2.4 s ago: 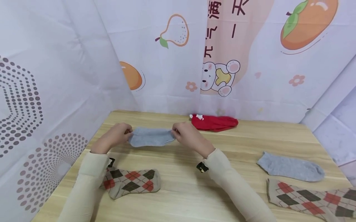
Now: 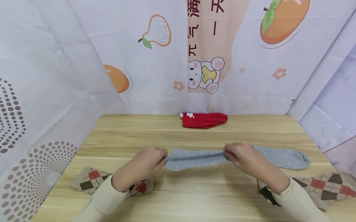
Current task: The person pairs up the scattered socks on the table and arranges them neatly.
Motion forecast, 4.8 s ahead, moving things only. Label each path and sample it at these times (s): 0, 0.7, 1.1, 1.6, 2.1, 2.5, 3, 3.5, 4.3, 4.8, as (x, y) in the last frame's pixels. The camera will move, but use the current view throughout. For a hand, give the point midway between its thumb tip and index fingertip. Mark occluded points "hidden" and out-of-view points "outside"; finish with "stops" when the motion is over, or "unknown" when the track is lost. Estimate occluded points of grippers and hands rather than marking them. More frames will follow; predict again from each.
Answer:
gray ankle sock: (196, 159) (203, 177) stops
left hand: (163, 162) (173, 177) (175, 181) (174, 181) (172, 178) (174, 176) (188, 169) (206, 163) (241, 158) (253, 154)
right hand: (223, 157) (231, 173) (225, 173) (230, 175) (233, 174) (234, 174) (236, 171) (247, 158) (274, 149) (286, 147)

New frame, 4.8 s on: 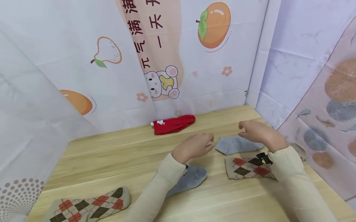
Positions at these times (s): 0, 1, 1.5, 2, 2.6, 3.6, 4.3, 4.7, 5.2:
gray ankle sock: (239, 145) (239, 145) (241, 144) (234, 146) (230, 144) (224, 134) (215, 136) (212, 136) (205, 141)
left hand: (213, 145) (227, 143) (226, 148) (216, 140) (214, 138) (207, 130) (198, 132) (195, 133) (187, 138)
right hand: (240, 133) (255, 131) (260, 136) (254, 138) (250, 135) (244, 125) (236, 126) (233, 127) (227, 130)

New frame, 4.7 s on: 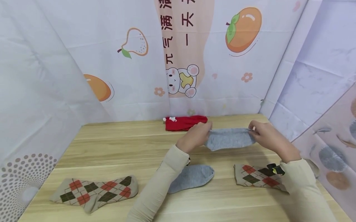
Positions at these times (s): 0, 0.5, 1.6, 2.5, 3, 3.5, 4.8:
gray ankle sock: (231, 139) (223, 142) (207, 147) (194, 157) (188, 168) (185, 174) (185, 173)
left hand: (211, 134) (203, 137) (186, 141) (171, 154) (164, 166) (163, 170) (177, 192)
right hand: (250, 132) (244, 135) (229, 142) (216, 152) (209, 159) (207, 165) (192, 190)

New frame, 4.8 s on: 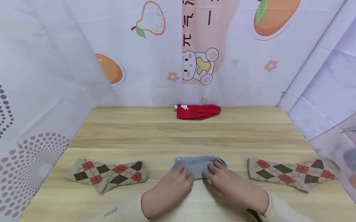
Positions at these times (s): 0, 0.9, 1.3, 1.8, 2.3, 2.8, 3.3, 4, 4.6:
gray ankle sock: (199, 166) (199, 159) (199, 155) (199, 150) (197, 141) (198, 133) (198, 128) stops
left hand: (189, 184) (191, 177) (191, 173) (191, 166) (191, 156) (192, 146) (192, 140) (195, 138) (181, 142)
right hand: (205, 183) (205, 174) (205, 170) (204, 165) (202, 153) (203, 145) (202, 138) (201, 136) (189, 141)

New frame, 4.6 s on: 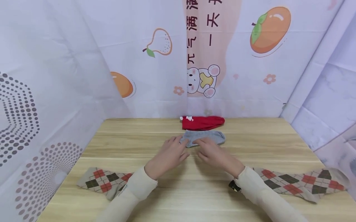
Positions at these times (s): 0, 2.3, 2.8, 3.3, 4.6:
beige argyle sock: (113, 181) (113, 181) (119, 185) (121, 174) (129, 164)
right hand: (194, 149) (147, 176) (150, 176) (150, 170) (161, 161)

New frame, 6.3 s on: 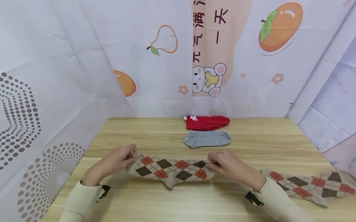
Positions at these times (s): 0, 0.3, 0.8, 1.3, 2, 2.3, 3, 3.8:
beige argyle sock: (171, 170) (180, 170) (196, 166) (208, 161) (216, 161) (218, 162) (222, 163) (222, 163)
left hand: (133, 160) (141, 161) (156, 159) (171, 153) (180, 156) (183, 157) (180, 153) (211, 160)
right hand: (209, 168) (218, 167) (233, 164) (246, 158) (252, 157) (253, 157) (259, 154) (281, 159)

